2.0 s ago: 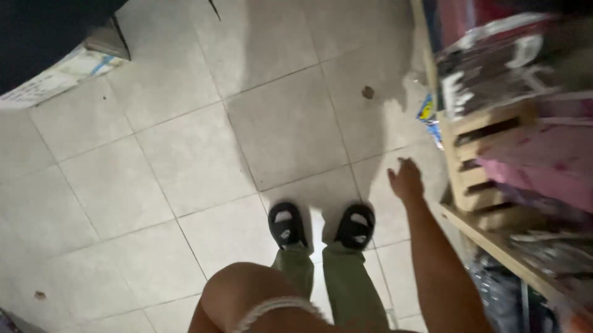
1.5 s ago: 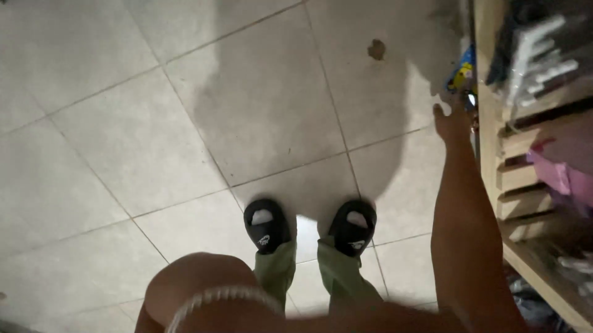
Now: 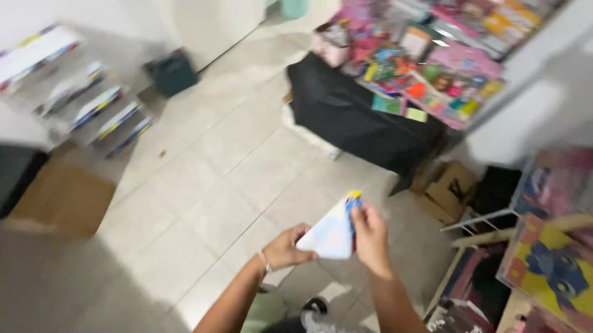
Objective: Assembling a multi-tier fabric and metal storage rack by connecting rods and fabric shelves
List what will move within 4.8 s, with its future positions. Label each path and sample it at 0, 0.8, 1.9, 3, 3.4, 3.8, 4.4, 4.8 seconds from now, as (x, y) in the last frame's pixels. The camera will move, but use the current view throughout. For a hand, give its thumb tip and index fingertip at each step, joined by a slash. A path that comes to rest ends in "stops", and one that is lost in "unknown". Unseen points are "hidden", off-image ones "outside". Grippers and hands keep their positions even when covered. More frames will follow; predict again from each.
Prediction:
small cartoon-print fabric panel: (332, 233) (134, 204) outside outside outside outside hidden hidden
left hand: (318, 257)/(314, 241) (87, 239)/(125, 220) outside outside outside outside (34, 111)/(49, 105) outside
right hand: (355, 207)/(353, 208) (49, 190)/(39, 205) outside outside outside outside outside outside

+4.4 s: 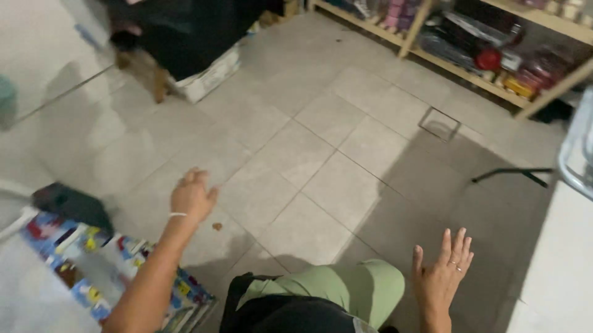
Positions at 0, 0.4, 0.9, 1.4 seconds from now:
multi-tier cartoon-print fabric rack: (102, 273) (102, 273) (100, 234) (169, 151)
left hand: (216, 191)/(206, 179) outside (32, 265)/(6, 294) (69, 154)/(85, 177)
right hand: (420, 250)/(451, 234) (378, 235)/(397, 213) outside outside

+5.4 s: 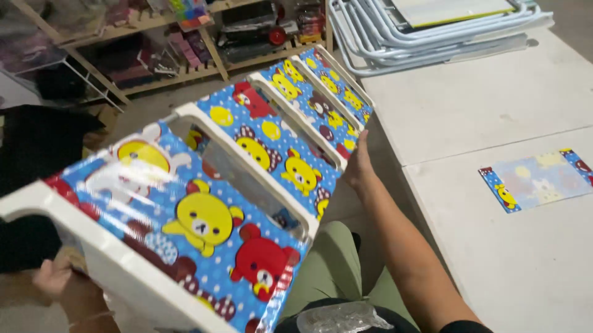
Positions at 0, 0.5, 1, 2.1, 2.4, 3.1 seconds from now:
multi-tier cartoon-print fabric rack: (232, 176) (223, 180) (272, 173) (304, 214) (291, 219) (282, 245)
right hand: (362, 131)/(340, 132) (290, 160)/(306, 140) (241, 239)/(251, 220) (378, 234)/(386, 224) (270, 257)/(267, 213) (311, 224)/(304, 209)

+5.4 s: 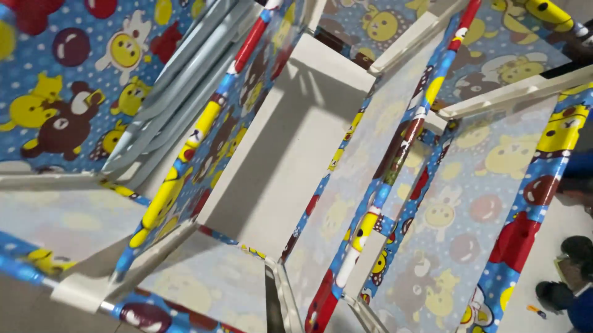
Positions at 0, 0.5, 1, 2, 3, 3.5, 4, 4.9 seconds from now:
multi-tier cartoon-print fabric rack: hidden hidden (282, 242) (317, 260) (302, 192) (297, 202) (263, 147) (209, 114)

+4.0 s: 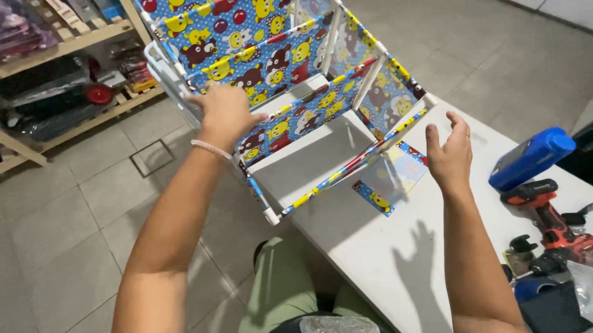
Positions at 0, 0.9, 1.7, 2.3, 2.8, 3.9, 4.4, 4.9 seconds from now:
multi-tier cartoon-print fabric rack: (278, 79) (261, 72) (272, 82) (275, 83) (295, 89) (300, 90) (298, 89) (292, 85)
left hand: (269, 116)/(242, 102) (413, 95)/(403, 75) (403, 50)/(390, 58) (407, 73)/(397, 57) (239, 191)/(248, 189) (237, 169)/(251, 181) (237, 166)/(251, 178) (232, 166)/(249, 180)
right hand: (429, 126)/(449, 112) (430, 88)/(418, 112) (451, 112)/(434, 133) (429, 140)/(422, 134) (340, 206)/(323, 210) (302, 190)/(278, 189) (301, 191)/(277, 198) (303, 193)/(278, 197)

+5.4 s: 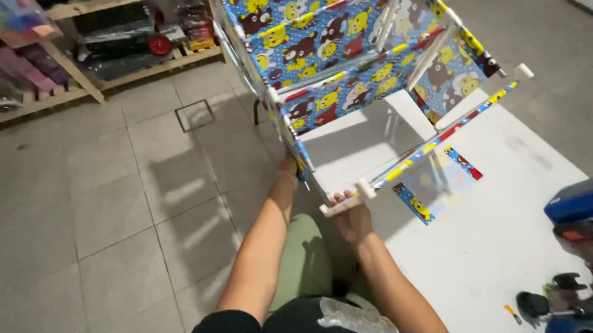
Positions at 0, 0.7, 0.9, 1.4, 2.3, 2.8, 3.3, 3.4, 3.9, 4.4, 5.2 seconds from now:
multi-tier cartoon-print fabric rack: (347, 65) (333, 60) (320, 56) (356, 46) (342, 38) (341, 44) (344, 36) (342, 37) (338, 42) (334, 9) (302, 38)
left hand: (301, 160)/(286, 156) (271, 147)/(284, 142) (252, 137)/(264, 134) (226, 44)/(222, 29) (457, 66)/(466, 68) (476, 43)/(472, 46) (476, 37)/(480, 38) (477, 36)/(480, 39) (469, 60)/(457, 64) (421, 166)/(411, 170) (342, 160)/(372, 174)
right hand: (351, 187)/(346, 188) (462, 149)/(436, 148) (465, 134)/(435, 136) (459, 141)/(442, 144) (416, 152)/(409, 145) (419, 159)/(416, 147) (431, 153)/(423, 139) (432, 154)/(423, 142) (425, 152)/(408, 155) (399, 128)/(392, 129) (374, 149)/(372, 154)

